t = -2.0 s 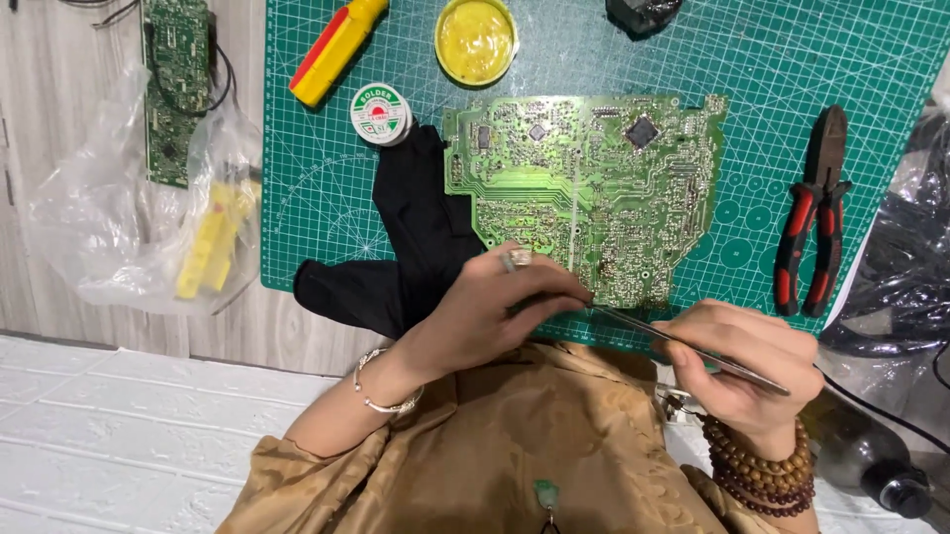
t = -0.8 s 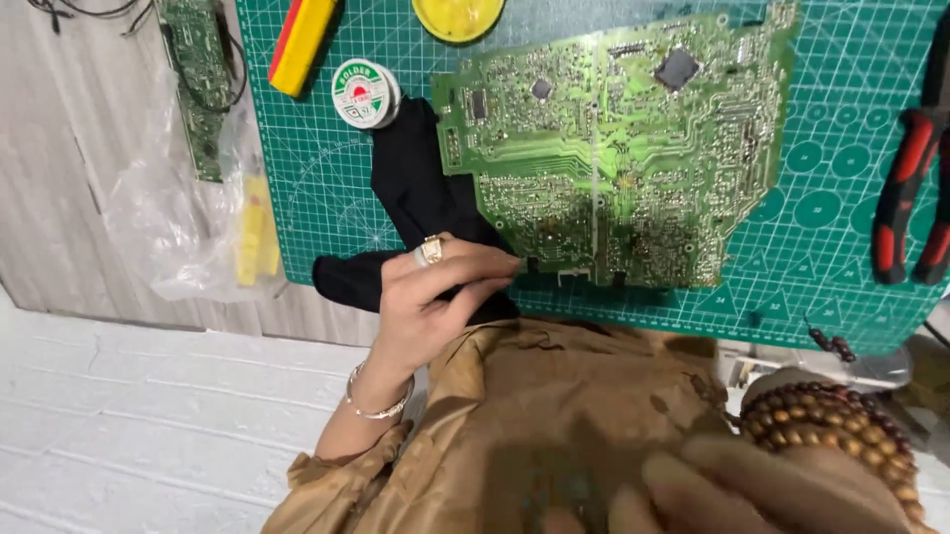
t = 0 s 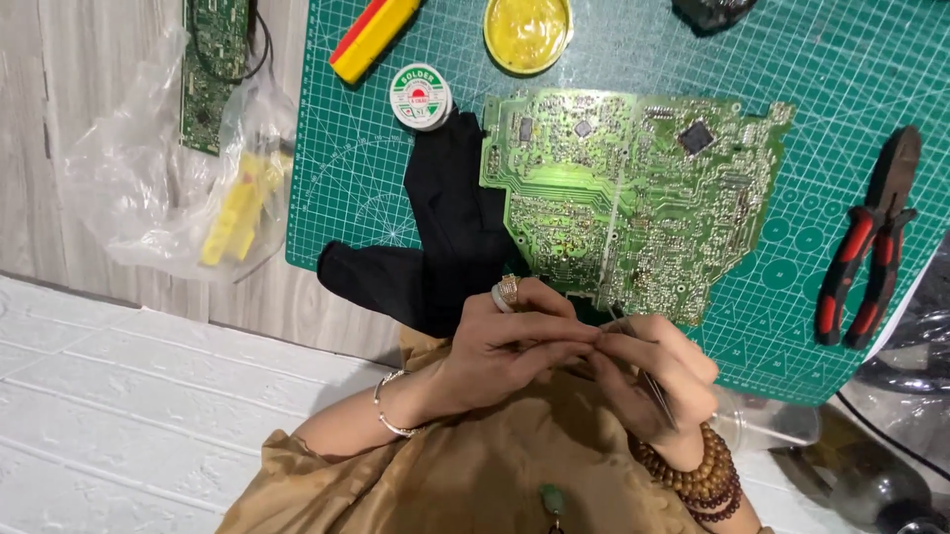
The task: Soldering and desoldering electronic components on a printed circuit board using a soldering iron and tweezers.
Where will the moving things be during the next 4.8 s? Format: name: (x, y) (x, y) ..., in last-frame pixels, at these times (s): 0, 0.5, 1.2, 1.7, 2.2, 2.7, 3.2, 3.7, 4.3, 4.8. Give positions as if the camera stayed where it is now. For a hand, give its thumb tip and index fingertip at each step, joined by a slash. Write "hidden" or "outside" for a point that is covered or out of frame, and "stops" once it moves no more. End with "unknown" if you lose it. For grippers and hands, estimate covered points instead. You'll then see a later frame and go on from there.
metal tweezers: (646, 371) (660, 375) (672, 374) (666, 371) (662, 361) (669, 354) (667, 353) (663, 358) (660, 365) (656, 361)
left hand: (576, 351)/(588, 336) (584, 357)/(598, 345) (597, 350)/(604, 340) (595, 342)/(601, 336) (594, 338)/(598, 332) (595, 338)/(602, 332) (607, 343)/(604, 331) (596, 354)/(601, 350) stops
right hand: (588, 354)/(600, 338) (602, 362)/(610, 343) (604, 349)/(617, 353) (606, 339)/(615, 347) (609, 334)/(612, 343) (611, 331)/(621, 340) (613, 333)/(620, 342) (607, 339)/(612, 350) (603, 345)/(610, 351) (601, 345)/(610, 351)

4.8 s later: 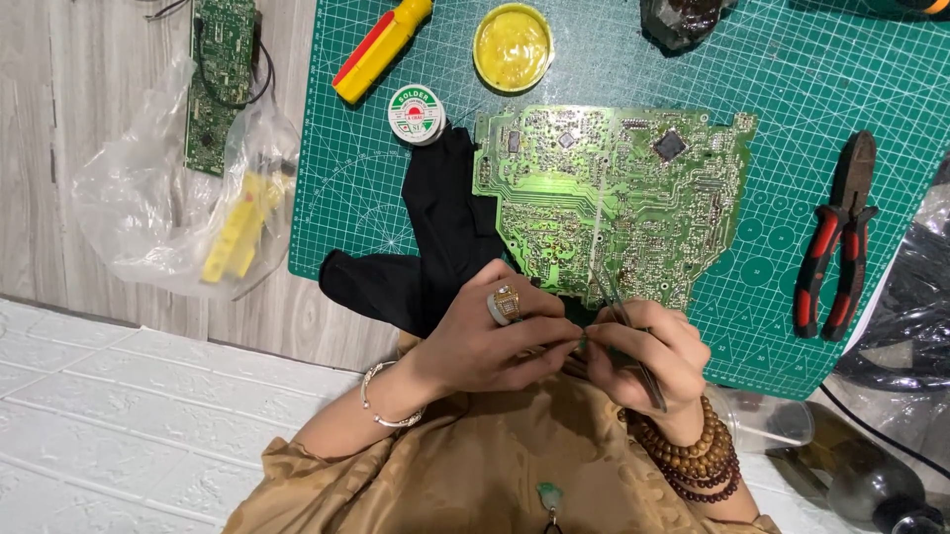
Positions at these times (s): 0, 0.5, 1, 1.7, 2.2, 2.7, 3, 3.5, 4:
tiny electronic component: (583, 335) (583, 337) (581, 337) (578, 340) (578, 329) (578, 318) (580, 313) stops
left hand: (574, 337)/(575, 339) (569, 338)/(574, 342) (570, 339)/(572, 339) (568, 342)/(574, 336) (561, 323)/(566, 318) (566, 320)/(569, 317) (569, 314)/(570, 314) stops
right hand: (583, 332)/(591, 339) (584, 338)/(591, 345) (583, 333)/(591, 341) (578, 334)/(586, 344) (585, 316)/(594, 326) (584, 315)/(591, 324) (585, 316)/(590, 322) (587, 312)/(594, 319) (590, 306)/(595, 313)

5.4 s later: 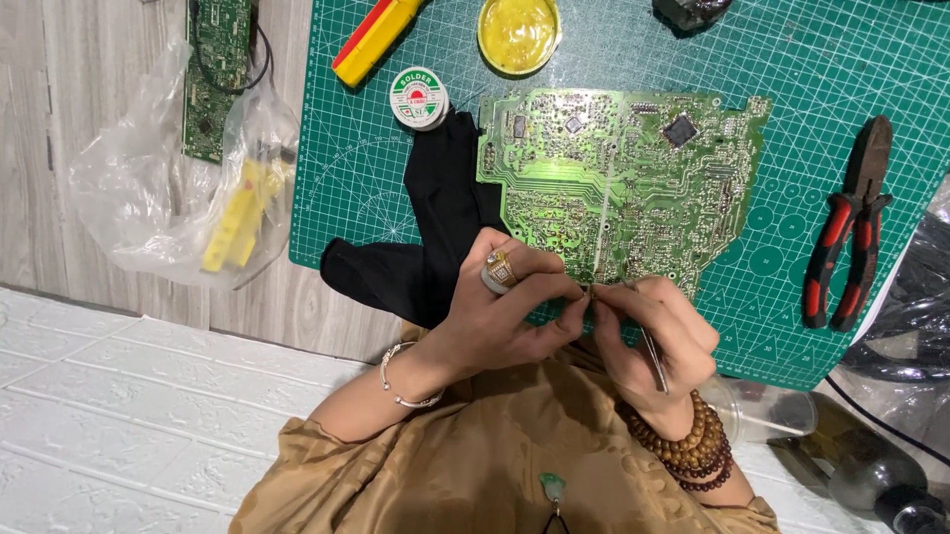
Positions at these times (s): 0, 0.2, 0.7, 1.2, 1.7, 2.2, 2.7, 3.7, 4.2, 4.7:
metal tweezers: (643, 328) (645, 328) (644, 324) (646, 320) (641, 314) (651, 318) (656, 323) (660, 338) (656, 336) (658, 345)
tiny electronic component: (589, 291) (590, 293) (591, 300) (593, 299) (592, 302) (591, 301) (597, 317) hidden hidden (598, 331)
left hand: (576, 290)/(575, 294) (577, 292)/(577, 295) (582, 299)/(583, 301) (581, 300)/(581, 298) (585, 303)/(584, 300) (577, 304)/(585, 299) (588, 314)/(593, 305) (581, 323)/(586, 320) (579, 330)/(587, 328) (593, 332)/(595, 329)
right hand: (595, 296)/(598, 301) (592, 296)/(599, 300) (592, 296)/(602, 304) (595, 294)/(606, 304) (597, 301)/(601, 308) (597, 306)/(601, 304) (597, 321)/(601, 317) stops

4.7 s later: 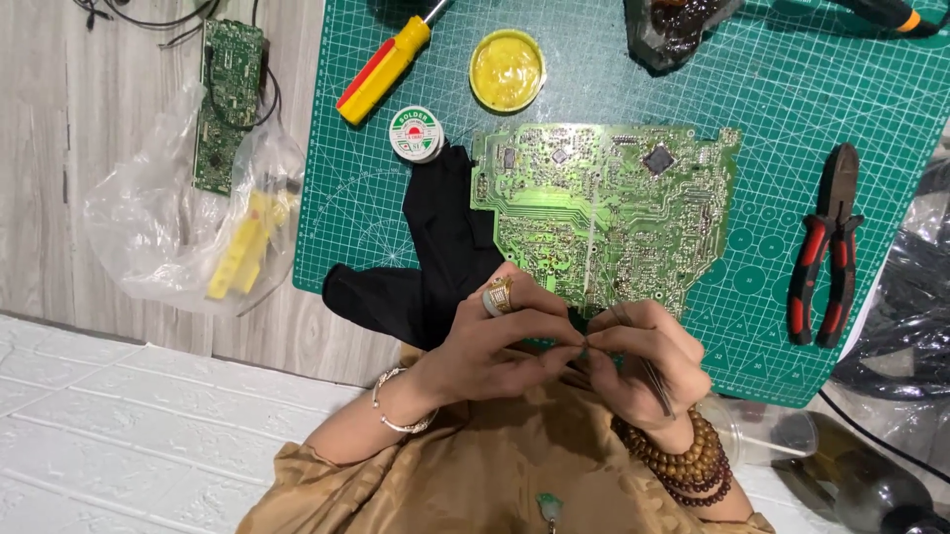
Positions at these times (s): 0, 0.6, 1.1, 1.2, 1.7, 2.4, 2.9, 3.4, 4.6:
metal tweezers: (643, 356) (640, 354) (638, 317) (639, 315) (644, 315) (642, 349) (635, 343) (638, 341) (647, 335)
tiny electronic component: (585, 344) (585, 341) (572, 310) (576, 307) (577, 290) (574, 286) (573, 287) (572, 296) (579, 306)
left hand: (579, 344)/(580, 340) (576, 342)/(576, 337) (561, 319)/(564, 307) (565, 318)/(569, 304) (568, 292)/(575, 293) (565, 294)/(564, 286) (567, 285)/(571, 284) (568, 294)/(570, 295) (576, 315)/(577, 281)
right hand: (581, 340)/(590, 338) (581, 340)/(591, 338) (590, 317)/(600, 319) (592, 311)/(602, 312) (629, 301)/(604, 288) (639, 340)/(630, 314) (634, 331)/(617, 320) (642, 332)/(620, 320) (658, 328)/(635, 321)

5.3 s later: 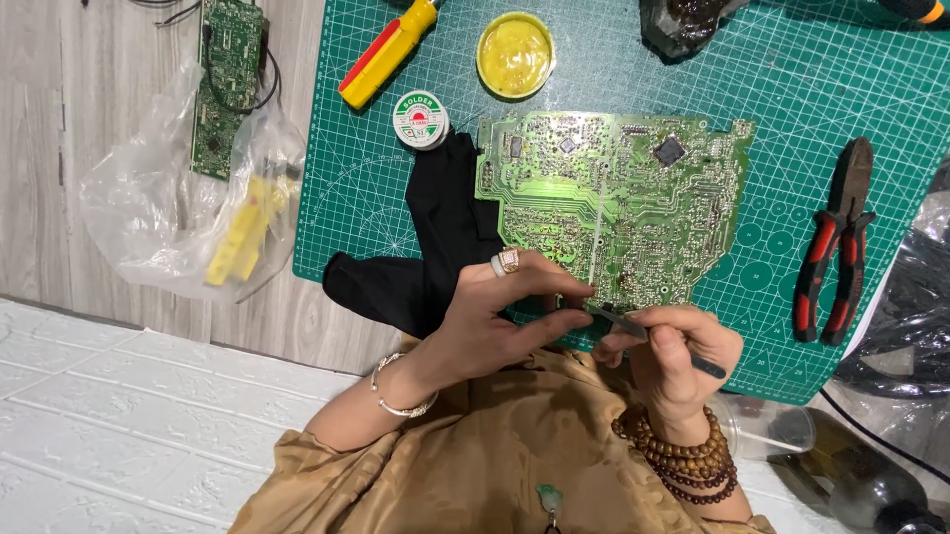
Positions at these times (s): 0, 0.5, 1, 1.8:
metal tweezers: (653, 338) (652, 342) (629, 337) (618, 326)
left hand: (583, 316)/(589, 294) (578, 327)/(581, 303) (551, 313)/(560, 292) (541, 304)/(547, 291)
right hand: (664, 333)/(641, 324) (655, 337)/(635, 322) (621, 322)/(600, 309) (618, 311)/(589, 303)

